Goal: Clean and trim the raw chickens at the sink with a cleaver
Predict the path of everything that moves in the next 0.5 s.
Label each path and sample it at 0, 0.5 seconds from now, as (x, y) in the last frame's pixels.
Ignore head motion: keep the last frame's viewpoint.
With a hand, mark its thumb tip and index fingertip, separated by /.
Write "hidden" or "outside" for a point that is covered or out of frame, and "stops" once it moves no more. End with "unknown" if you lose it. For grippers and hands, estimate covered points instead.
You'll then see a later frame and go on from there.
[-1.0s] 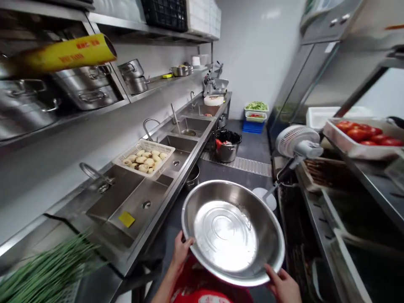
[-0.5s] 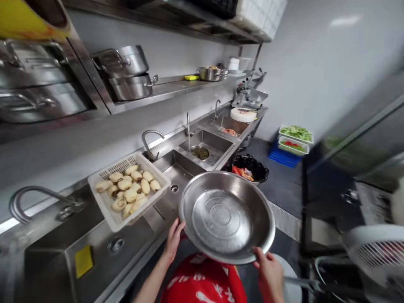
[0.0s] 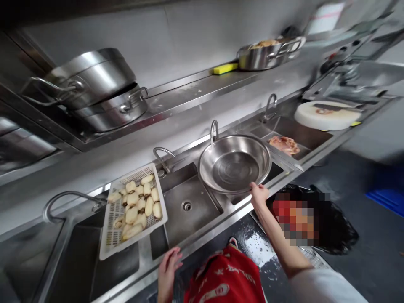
large stainless steel basin: (235, 164) (224, 161)
left hand: (175, 251)/(176, 249) (208, 232)/(204, 236)
right hand: (251, 184)/(254, 189) (243, 173)/(247, 176)

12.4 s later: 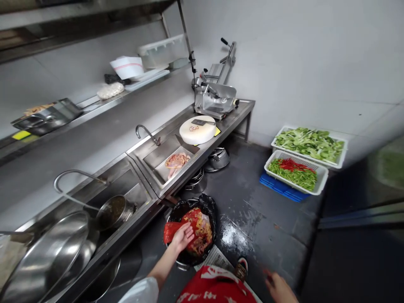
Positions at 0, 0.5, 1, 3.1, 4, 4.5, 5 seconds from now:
small clump of raw chicken giblets: (193, 129) (193, 129) (193, 129) (145, 144) (145, 148) (150, 148) (149, 149)
right hand: (263, 279)/(257, 275) (234, 193)/(230, 193) (228, 145)/(227, 148) (162, 136)/(161, 138) (142, 142)/(140, 147) (154, 143)/(154, 143) unknown

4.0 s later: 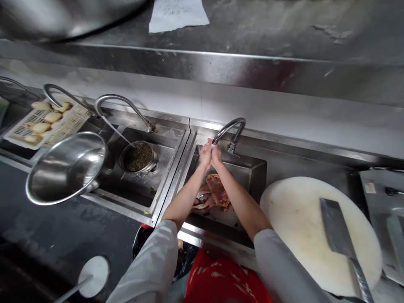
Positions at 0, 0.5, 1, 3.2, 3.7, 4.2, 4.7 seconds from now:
steel cleaver with metal handle: (339, 233) (339, 233) (339, 233) (353, 232) (338, 266) (339, 266) (340, 275)
small clump of raw chicken giblets: (211, 149) (215, 156) (211, 157) (312, 224) (316, 226) stops
metal faucet lever: (235, 154) (229, 155) hidden (246, 152) stops
left hand: (211, 144)/(210, 144) (214, 144)/(215, 147) (215, 151)/(213, 150) (320, 224)/(320, 217) (336, 264)/(333, 260) (340, 267)/(334, 263) (340, 267)/(332, 264)
right hand: (216, 140)/(207, 139) (228, 152)/(230, 148) unknown

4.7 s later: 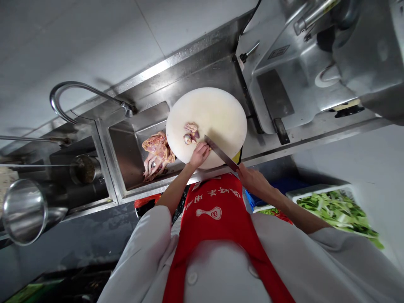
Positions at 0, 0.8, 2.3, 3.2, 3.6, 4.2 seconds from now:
steel cleaver with metal handle: (220, 153) (215, 150) (246, 143) (236, 143) (222, 132) (246, 152)
dark red piece of chicken offal: (208, 146) (206, 146) (211, 144) (218, 141) (217, 139) (212, 141)
right hand: (238, 172)/(239, 172) (229, 167)/(229, 166) (252, 164)/(252, 169) (251, 162)/(252, 162) (238, 153)/(239, 153) (264, 173)/(266, 175)

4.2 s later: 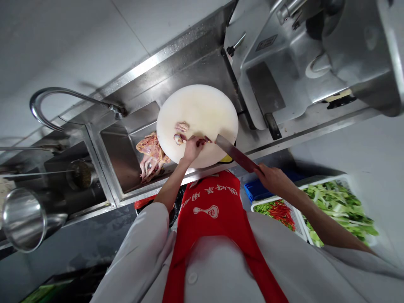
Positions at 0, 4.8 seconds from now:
steel cleaver with metal handle: (234, 152) (157, 138)
dark red piece of chicken offal: (203, 141) (33, 214)
left hand: (201, 142)/(204, 140) (70, 215)/(73, 216)
right hand: (256, 170)/(258, 172) (158, 174)/(163, 176)

